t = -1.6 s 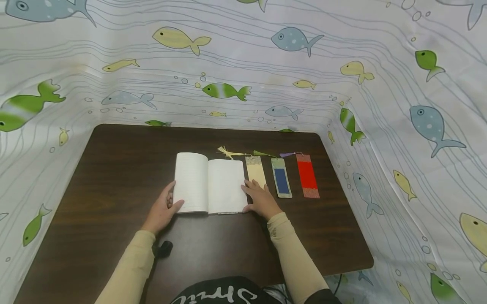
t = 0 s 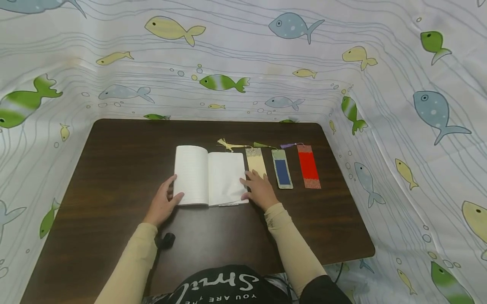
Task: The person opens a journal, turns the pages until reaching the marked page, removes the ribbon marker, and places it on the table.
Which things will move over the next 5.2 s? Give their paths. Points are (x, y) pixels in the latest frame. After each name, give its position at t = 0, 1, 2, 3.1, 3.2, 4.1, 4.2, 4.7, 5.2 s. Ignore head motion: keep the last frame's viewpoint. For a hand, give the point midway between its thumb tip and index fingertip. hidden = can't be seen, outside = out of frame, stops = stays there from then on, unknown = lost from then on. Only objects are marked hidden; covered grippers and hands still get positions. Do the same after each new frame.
left hand: (174, 184) (178, 188) (171, 186) (179, 189) stops
right hand: (236, 189) (230, 183) (196, 205) (214, 198) (219, 196) (234, 191) (234, 191) (232, 187) (221, 183)

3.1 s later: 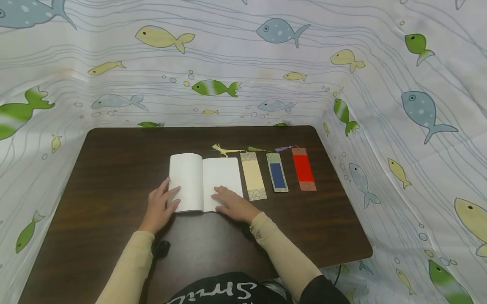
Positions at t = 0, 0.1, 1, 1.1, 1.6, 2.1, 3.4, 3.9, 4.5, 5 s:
right hand: (209, 203) (213, 201) (229, 196) (229, 196) (226, 192) (215, 188) (194, 208) (198, 207) (222, 197) (229, 196)

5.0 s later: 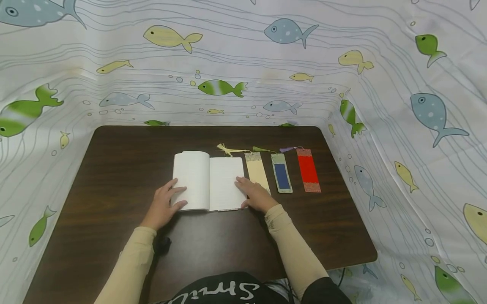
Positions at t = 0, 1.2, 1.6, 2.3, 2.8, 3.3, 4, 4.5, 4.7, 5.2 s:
right hand: (234, 195) (231, 193) (231, 182) (200, 204) (198, 209) (217, 199) (232, 196) (231, 193) (231, 192) (226, 185)

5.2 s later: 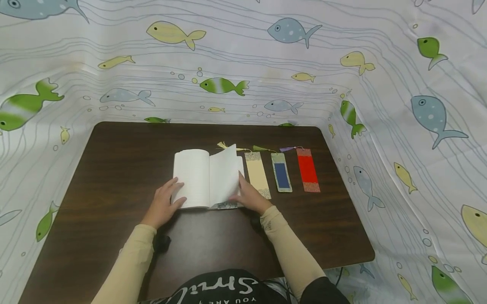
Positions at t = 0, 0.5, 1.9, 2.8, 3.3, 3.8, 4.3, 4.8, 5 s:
pale green tasseled bookmark: (228, 204) (228, 204) (226, 176) (232, 186) (240, 207) (253, 221) (281, 224) (295, 221) (298, 220)
right hand: (227, 184) (204, 197) (207, 194) (219, 204) (233, 228) (253, 236) (278, 232) (293, 229) (297, 227)

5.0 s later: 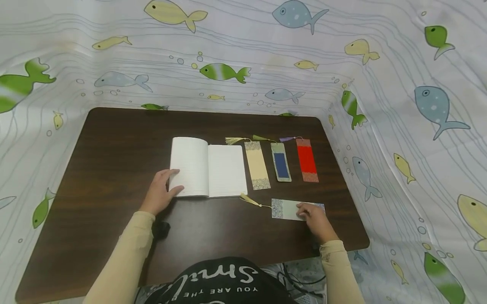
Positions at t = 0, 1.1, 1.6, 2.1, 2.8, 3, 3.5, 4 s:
brown-covered journal: (208, 168) (210, 168) (215, 167) (220, 165) (227, 167) stops
left hand: (175, 180) (178, 176) (188, 171) (198, 164) (218, 188) (212, 186) stops
right hand: (296, 217) (292, 198) (254, 187) (225, 165) (231, 159) (236, 164) (238, 173) (237, 174)

